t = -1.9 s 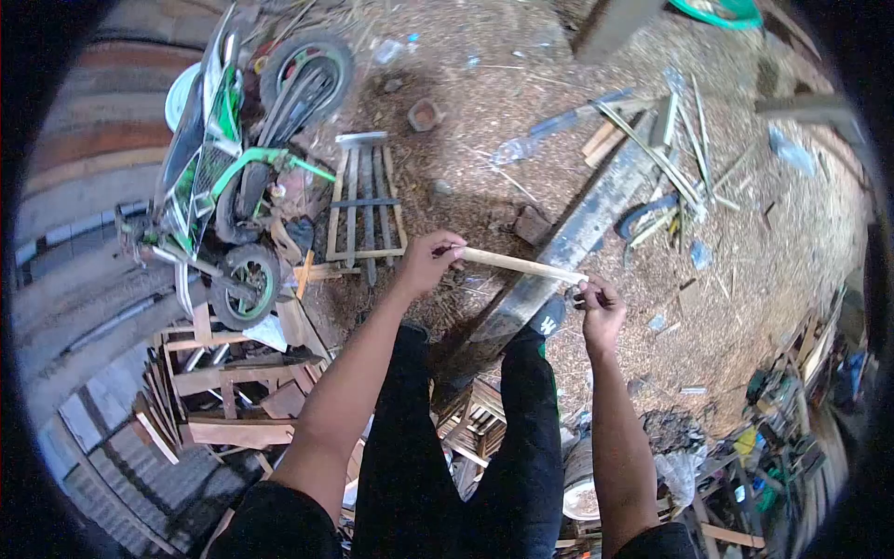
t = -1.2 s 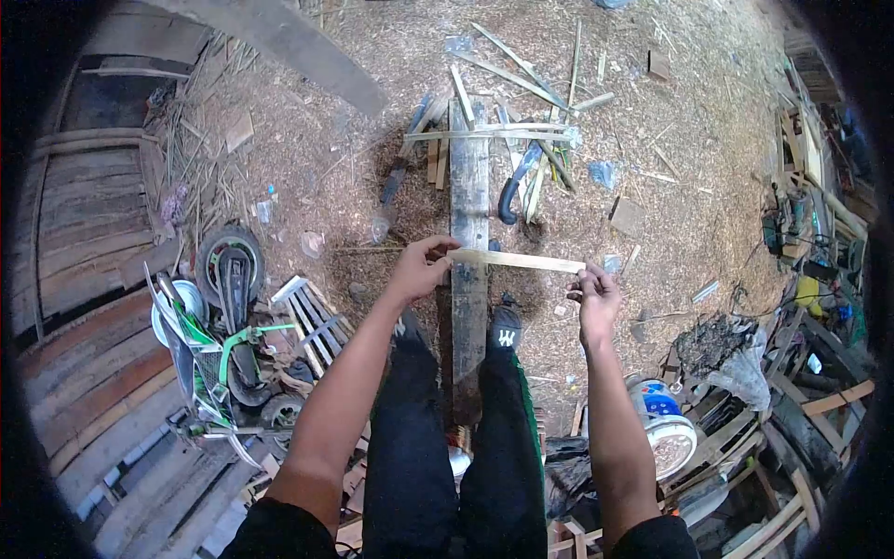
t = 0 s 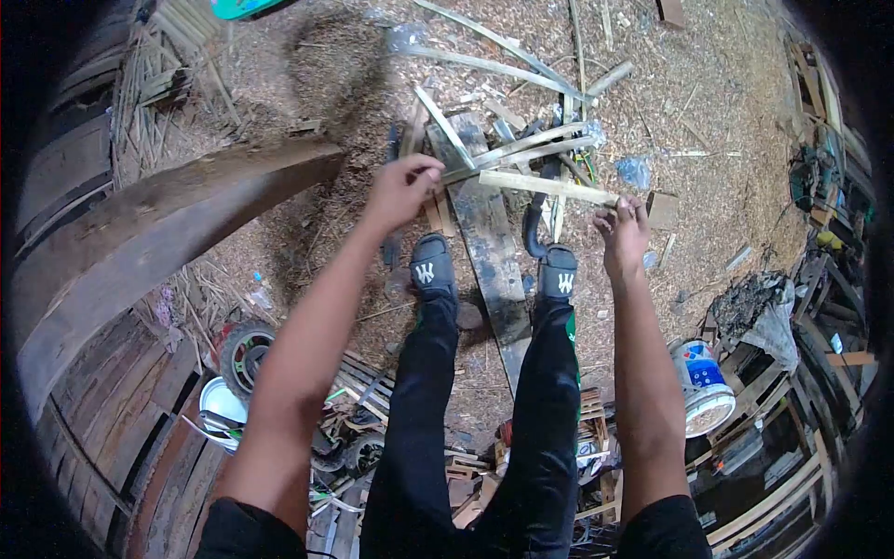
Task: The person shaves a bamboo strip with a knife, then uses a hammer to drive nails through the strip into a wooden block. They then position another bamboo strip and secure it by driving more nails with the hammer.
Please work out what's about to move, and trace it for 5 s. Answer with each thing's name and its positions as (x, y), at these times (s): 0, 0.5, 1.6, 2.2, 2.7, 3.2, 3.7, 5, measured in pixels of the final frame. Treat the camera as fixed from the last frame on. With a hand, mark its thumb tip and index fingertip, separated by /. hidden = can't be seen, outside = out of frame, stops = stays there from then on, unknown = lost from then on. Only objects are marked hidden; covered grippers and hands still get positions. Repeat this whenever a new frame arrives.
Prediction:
pale yellow-green bamboo strip: (549, 187) (572, 166) (562, 205) stops
bamboo strip with tapered tip: (531, 140) (531, 140) (486, 137) (466, 130) (454, 134) (454, 136) (453, 137) (427, 170)
white wooden block: (444, 126) (440, 135) (404, 158) (380, 171) (369, 167) (372, 166) (372, 168) (356, 217)
left hand: (434, 175)/(438, 168) (429, 108)/(416, 105) (407, 152)/(385, 136) (377, 164)/(375, 158) (368, 159)/(366, 157) (370, 155)/(369, 154) (376, 160)/(377, 159) (357, 215)/(369, 209)
right hand: (621, 200)/(621, 195) (608, 130)/(602, 126) (545, 132)/(547, 130) (530, 106)/(527, 109) (516, 105)/(513, 110) (516, 105)/(513, 110) (512, 105)/(510, 112) (484, 142)/(480, 141)

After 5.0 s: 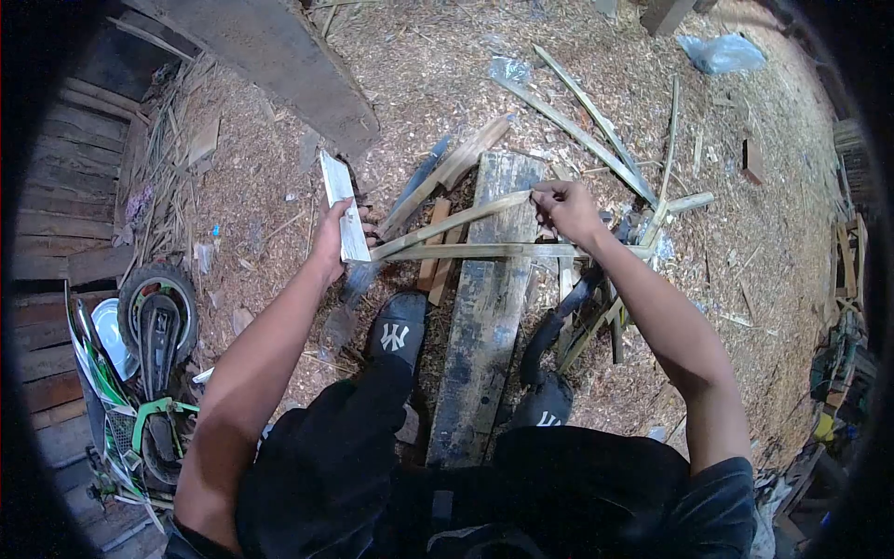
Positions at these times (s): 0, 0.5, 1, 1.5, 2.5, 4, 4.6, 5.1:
bamboo strip with tapered tip: (451, 221) (449, 219) (455, 216) (450, 219) (455, 218) (447, 202) stops
white wooden block: (344, 208) (332, 209) (338, 216) (315, 219) (309, 202) stops
machete with dark handle: (577, 296) (577, 296) (577, 296) (583, 288) (592, 292) (710, 283) (552, 206) (571, 199)
left hand: (347, 199)/(364, 208) (341, 185)/(349, 190) (356, 187)/(346, 177) (413, 228)/(406, 195) (451, 226)/(451, 215) (449, 215)/(442, 200) stops
right hand: (541, 197)/(536, 197) (574, 213)/(571, 211) (552, 325)/(563, 329) (545, 322)/(557, 337) (553, 316)/(551, 329) (684, 328)/(685, 333) (548, 271)/(554, 276) (542, 232)/(542, 236)

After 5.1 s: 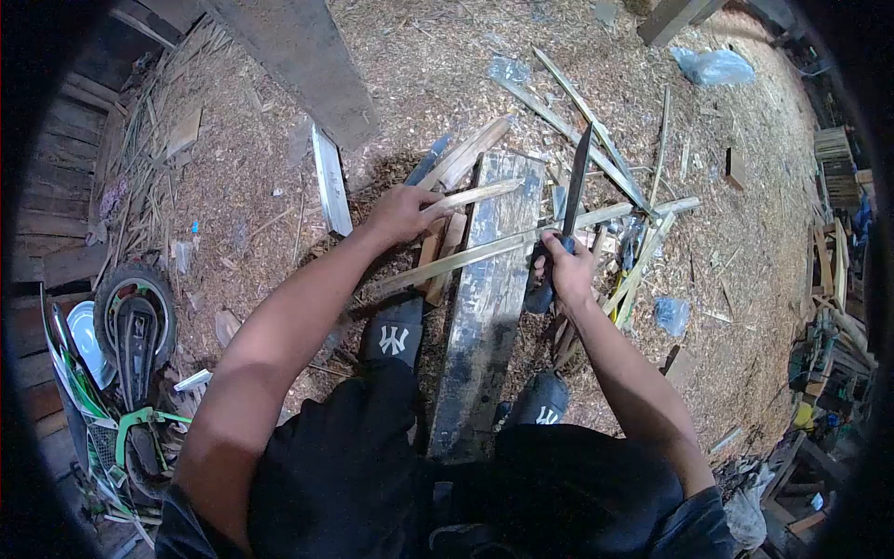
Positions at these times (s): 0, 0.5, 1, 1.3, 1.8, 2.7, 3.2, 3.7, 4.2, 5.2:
bamboo strip with tapered tip: (447, 203) (450, 204) (455, 223) (457, 221) (450, 233) stops
long flat bamboo strip: (500, 246) (584, 234) (643, 240) (635, 239) stops
machete with dark handle: (573, 203) (658, 197) (721, 216) (710, 205) (538, 226) (524, 224) (519, 224) (519, 222) (516, 220) (525, 205)
left hand: (450, 215)/(441, 199) (451, 216)/(445, 205) (457, 235)/(453, 219) (461, 233)/(453, 220) (453, 247)/(444, 241) (450, 239)/(433, 241) (449, 239)/(430, 242) (451, 238)/(432, 242) stops
right hand: (546, 234)/(545, 238) (630, 223)/(630, 220) (702, 223)/(696, 231) (681, 231)/(680, 239) (547, 285)/(545, 297) (537, 278)/(545, 291) (535, 280)/(543, 290) (535, 279)/(540, 288) (530, 280)/(538, 289) (543, 271)/(544, 286)

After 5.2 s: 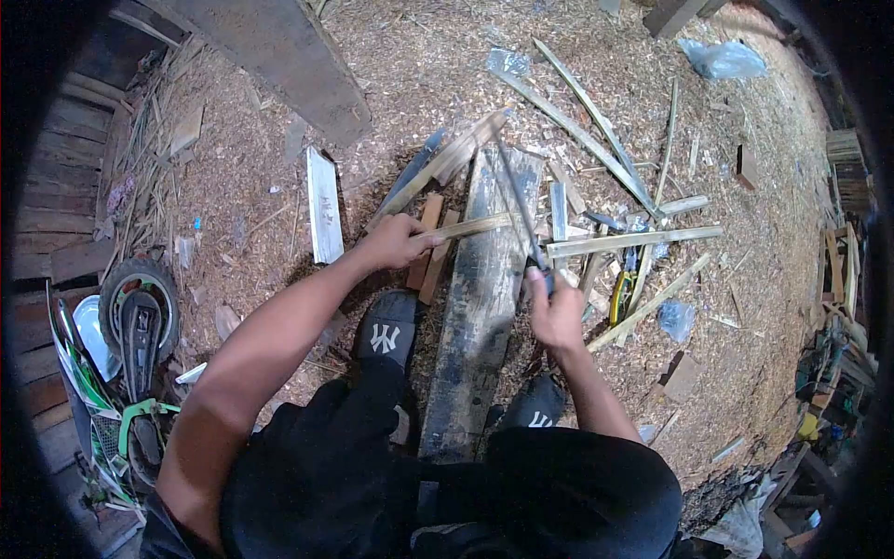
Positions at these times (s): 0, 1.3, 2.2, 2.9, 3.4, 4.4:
machete with dark handle: (518, 203) (512, 220) (516, 223) (595, 167) (624, 185) (510, 229)
right hand: (535, 272)/(538, 288) (530, 283)/(536, 300) (531, 284)/(538, 297) (569, 274)/(563, 275) (567, 292)/(563, 286) (523, 285)/(530, 295)

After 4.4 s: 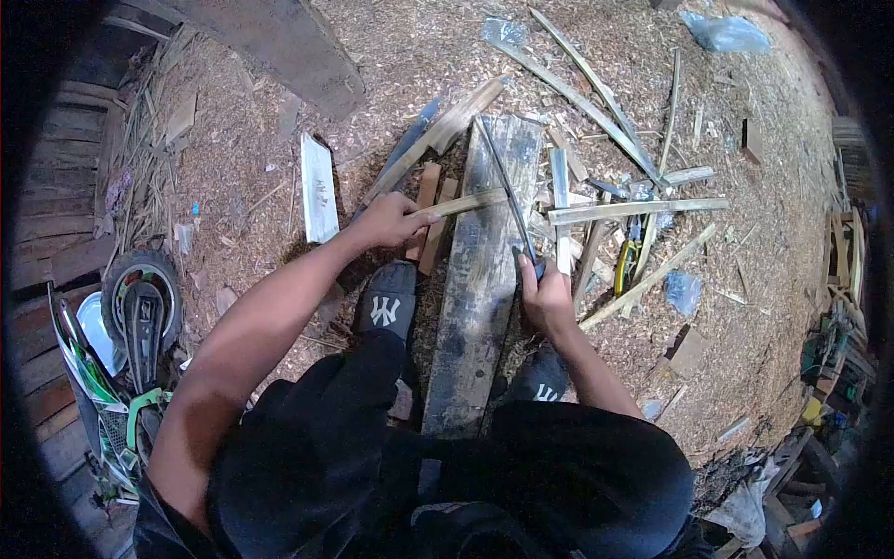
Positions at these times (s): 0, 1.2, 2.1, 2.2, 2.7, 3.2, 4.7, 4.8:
machete with dark handle: (510, 196) (565, 162) (536, 188) (546, 183) (544, 179) (528, 189) (576, 171) (572, 187)
left hand: (438, 220)/(411, 229) (436, 219)/(408, 235) (434, 218)/(419, 222) (434, 210)/(434, 199) (442, 209)/(443, 199) (459, 207)/(456, 204) (445, 206)/(435, 205) (448, 204)/(435, 205)
right hand: (524, 252)/(532, 263) (562, 256)/(559, 266) (543, 264)/(537, 283) (554, 258)/(550, 288) (551, 259)/(546, 268) (542, 257)/(542, 267) (566, 259)/(552, 262) (548, 267)/(543, 268)

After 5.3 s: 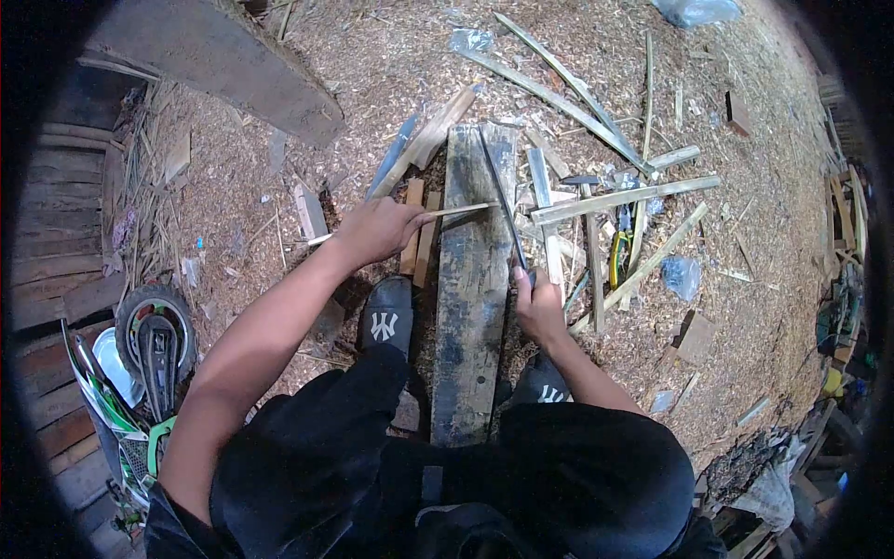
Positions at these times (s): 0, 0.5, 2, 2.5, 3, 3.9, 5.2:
machete with dark handle: (503, 204) (507, 199) (501, 208) (507, 206) (552, 181) (498, 202) (517, 195)

